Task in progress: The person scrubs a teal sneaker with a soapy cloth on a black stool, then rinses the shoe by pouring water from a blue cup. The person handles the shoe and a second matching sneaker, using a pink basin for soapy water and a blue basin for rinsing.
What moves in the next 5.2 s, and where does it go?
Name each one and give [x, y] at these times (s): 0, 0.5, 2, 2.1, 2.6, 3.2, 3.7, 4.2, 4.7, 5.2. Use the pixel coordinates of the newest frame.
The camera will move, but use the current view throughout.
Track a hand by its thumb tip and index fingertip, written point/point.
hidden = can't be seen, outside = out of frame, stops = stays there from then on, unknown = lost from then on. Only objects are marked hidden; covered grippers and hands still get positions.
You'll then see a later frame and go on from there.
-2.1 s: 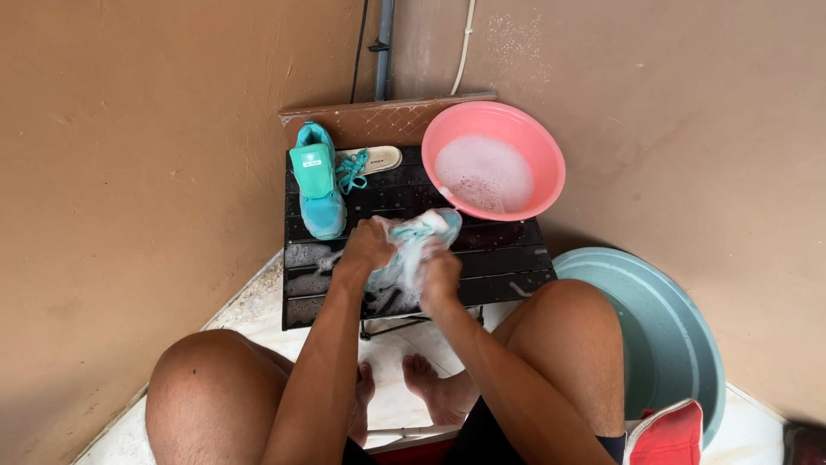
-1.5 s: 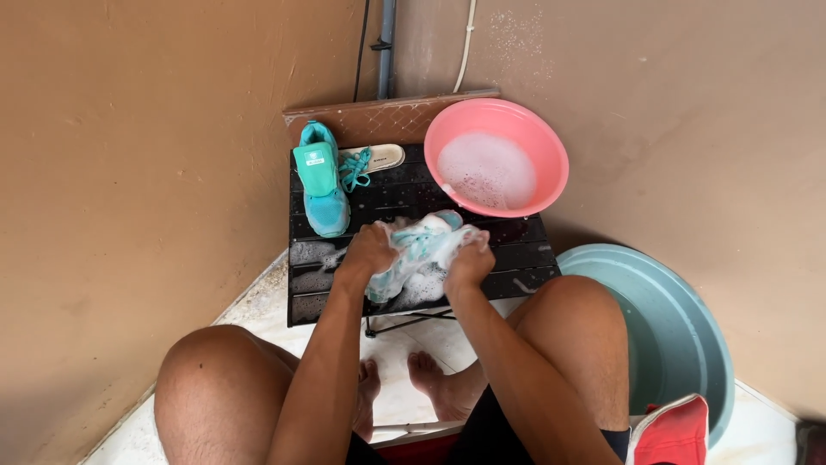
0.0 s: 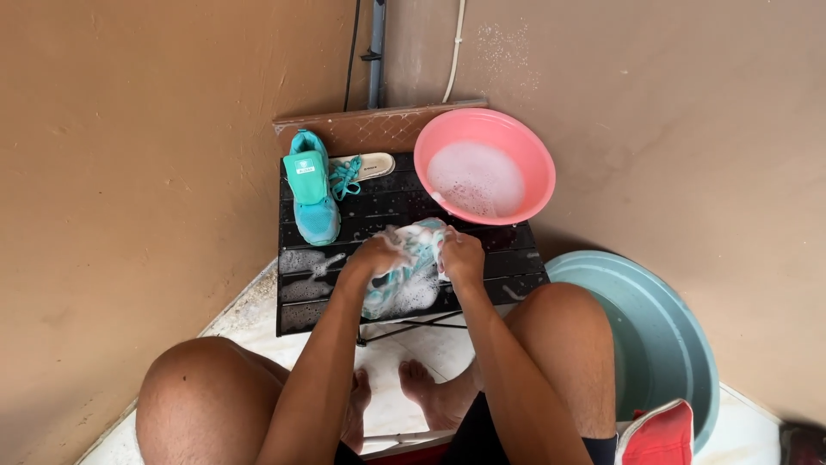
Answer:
teal sneaker: [407, 265] [402, 257] [420, 254] [410, 255] [426, 257] [427, 257] [394, 252] [398, 270] [409, 271] [397, 255]
pale green scrub brush: [444, 244] [444, 223] [451, 188] [417, 224] [479, 170] [485, 203] [429, 232] [462, 189] [469, 180] [494, 183]
left hand: [413, 272]/[394, 261] [424, 226]/[398, 210] [396, 205]/[394, 197] [396, 204]/[395, 196] [403, 231]/[398, 203] [406, 191]/[422, 217] [366, 212]/[373, 223] [401, 219]/[390, 217] [437, 210]/[419, 204] [485, 264]/[473, 240]
right hand: [449, 232]/[439, 239] [439, 210]/[436, 214] [429, 196]/[448, 207] [387, 247]/[417, 264] [456, 176]/[473, 201] [514, 183]/[496, 210] [428, 228]/[424, 242] [466, 184]/[468, 176] [473, 175]/[478, 170] [613, 299]/[603, 301]

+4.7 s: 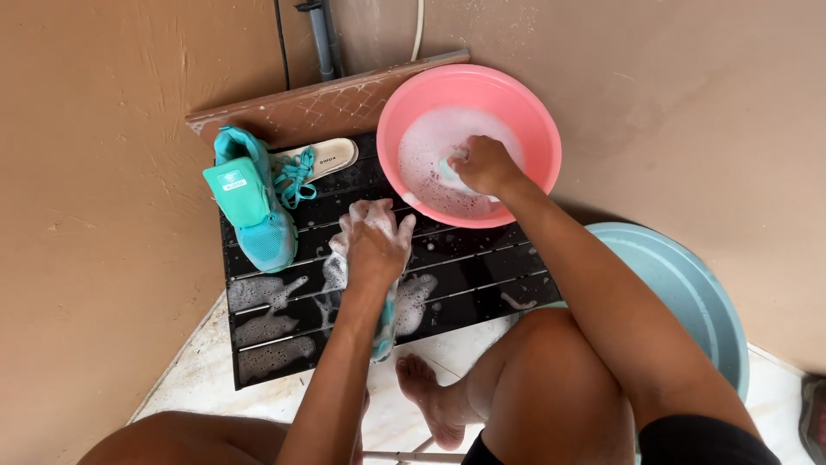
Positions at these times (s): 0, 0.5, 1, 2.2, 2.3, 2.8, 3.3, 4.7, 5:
teal sneaker: [385, 300] [368, 281] [368, 281] [368, 281] [368, 281] [368, 281] [371, 308] [329, 303] [350, 294]
blue plastic cup: hidden [653, 413] [619, 382] [551, 319] [554, 302] [601, 253] [466, 221] [331, 213] [338, 206]
left hand: [412, 219]/[391, 209] [478, 273]/[461, 243] [541, 310]/[560, 277] [536, 306]/[554, 276] [537, 307]/[554, 276] [545, 268]/[550, 247] [414, 238]/[360, 213] [346, 236]/[360, 195] [367, 240]/[359, 175]
right hand: [456, 160]/[462, 151] [635, 313]/[622, 309] [616, 383]/[642, 383] [549, 331]/[543, 332] [557, 318]/[552, 316] [607, 265]/[597, 264] [482, 216]/[478, 213] [391, 180]/[389, 184] [395, 174]/[396, 180]

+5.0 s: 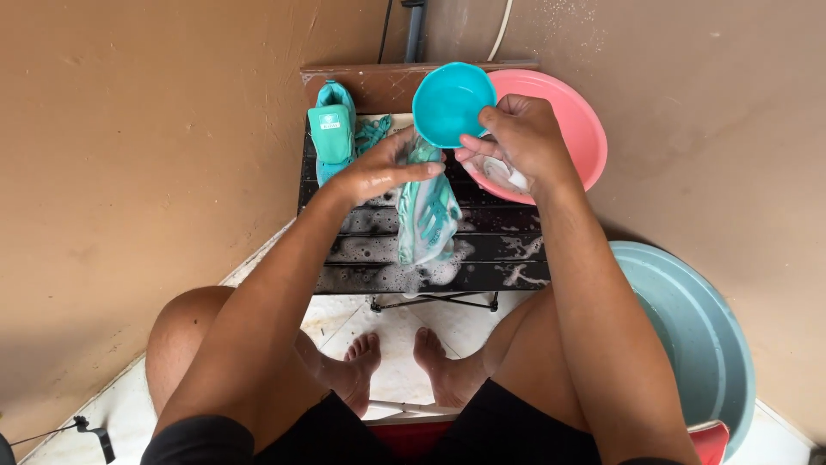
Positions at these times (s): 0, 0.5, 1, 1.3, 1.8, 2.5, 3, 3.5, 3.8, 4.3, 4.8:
teal sneaker: [425, 207] [424, 203] [423, 207] [421, 194] [434, 199] [429, 194] [433, 172] [429, 221] [413, 222] [431, 230] [431, 230]
blue plastic cup: [454, 106] [456, 105] [443, 111] [463, 100] [460, 109] [466, 118] [490, 105] [487, 184] [471, 205] [621, 207] [606, 347]
left hand: [444, 170]/[444, 122] [416, 120]/[445, 125] [407, 124]/[427, 119] [431, 154]/[430, 120] [451, 156]/[453, 142] [434, 138]/[434, 125] [461, 156]/[457, 131] [506, 254]/[516, 247] [488, 287]/[476, 279] [549, 253]/[555, 247] [578, 286]/[579, 268]
right hand: [482, 116]/[481, 123] [482, 124]/[484, 134] [467, 132]/[470, 140] [490, 119]/[490, 132] [479, 125]/[485, 143] [501, 139]/[515, 152] [524, 134]/[539, 146] [508, 186]/[512, 184] [490, 201]/[496, 197] [644, 199]/[649, 217] [596, 338]/[621, 348]

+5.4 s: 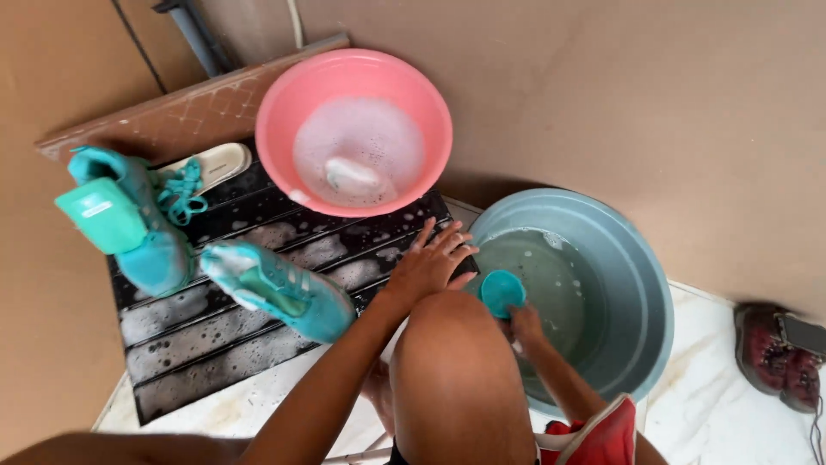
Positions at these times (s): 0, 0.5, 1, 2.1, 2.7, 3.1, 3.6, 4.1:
teal sneaker: [277, 291] [277, 291] [279, 301] [306, 286] [281, 301] [292, 294] [301, 294] [305, 290]
blue plastic cup: [502, 293] [493, 226] [310, 202] [273, 219] [276, 260] [265, 252] [259, 247] [236, 251]
left hand: [476, 271]/[474, 250] [334, 217]/[323, 226] [261, 302]/[284, 279] [266, 256]/[250, 225] [301, 300]/[290, 306] [296, 272]/[281, 288] [299, 265]/[298, 259] [295, 263]/[304, 241]
right hand: [509, 306]/[504, 306] [502, 237]/[495, 238] [326, 210]/[334, 195] [291, 224]/[282, 197] [295, 249]/[283, 215] [295, 258]/[273, 214] [296, 237]/[266, 198] [283, 247]/[221, 207]

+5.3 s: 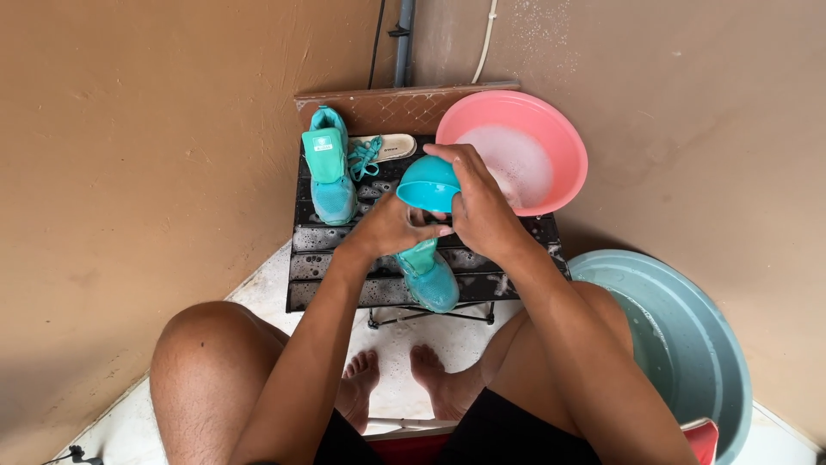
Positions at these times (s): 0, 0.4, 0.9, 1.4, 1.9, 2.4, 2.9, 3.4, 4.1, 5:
teal sneaker: [425, 265] [403, 251] [403, 251] [403, 251] [403, 251] [405, 251] [397, 212] [407, 225] [414, 226] [409, 239]
blue plastic cup: [430, 185] [564, 212] [591, 352] [552, 328] [622, 258] [513, 205] [483, 168] [467, 155] [463, 143] [478, 201]
left hand: [450, 230]/[446, 210] [501, 245]/[509, 243] [564, 294]/[567, 265] [568, 296]/[571, 265] [548, 287]/[542, 265] [402, 306]/[437, 259] [451, 243]/[433, 185] [439, 205]/[408, 157] [435, 190]/[406, 144] [379, 193]/[347, 205]
right hand: [464, 190]/[427, 141] [595, 210]/[581, 172] [591, 348]/[613, 347] [561, 315]/[578, 314] [634, 272]/[639, 263] [531, 219]/[522, 204] [503, 181]/[495, 164] [486, 169]/[482, 151] [485, 157]/[487, 129] [496, 212]/[497, 188]

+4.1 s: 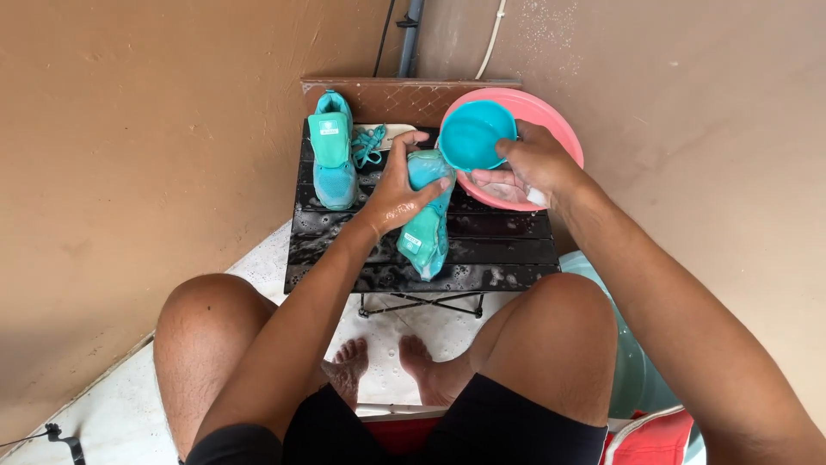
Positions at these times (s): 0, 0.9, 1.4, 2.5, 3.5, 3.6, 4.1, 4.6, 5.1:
teal sneaker: [427, 214] [415, 229] [412, 233] [407, 227] [401, 162] [401, 159] [425, 159] [435, 169] [433, 169]
blue plastic cup: [478, 137] [488, 194] [467, 207] [427, 176] [436, 187] [437, 190] [458, 210] [475, 225] [472, 227]
left hand: [450, 181]/[424, 134] [390, 181]/[355, 192] [378, 199]/[399, 177] [402, 223]/[375, 207] [421, 166]/[395, 137] [417, 161]/[396, 132] [440, 161]/[413, 125] [426, 130]/[429, 136] [427, 151]/[429, 139]
right hand: [499, 152]/[501, 125] [506, 205]/[506, 183] [483, 212]/[483, 191] [438, 193]/[440, 156] [462, 188]/[440, 156] [460, 187]/[439, 160] [442, 206]/[456, 172] [466, 200]/[470, 194] [461, 201]/[464, 195]

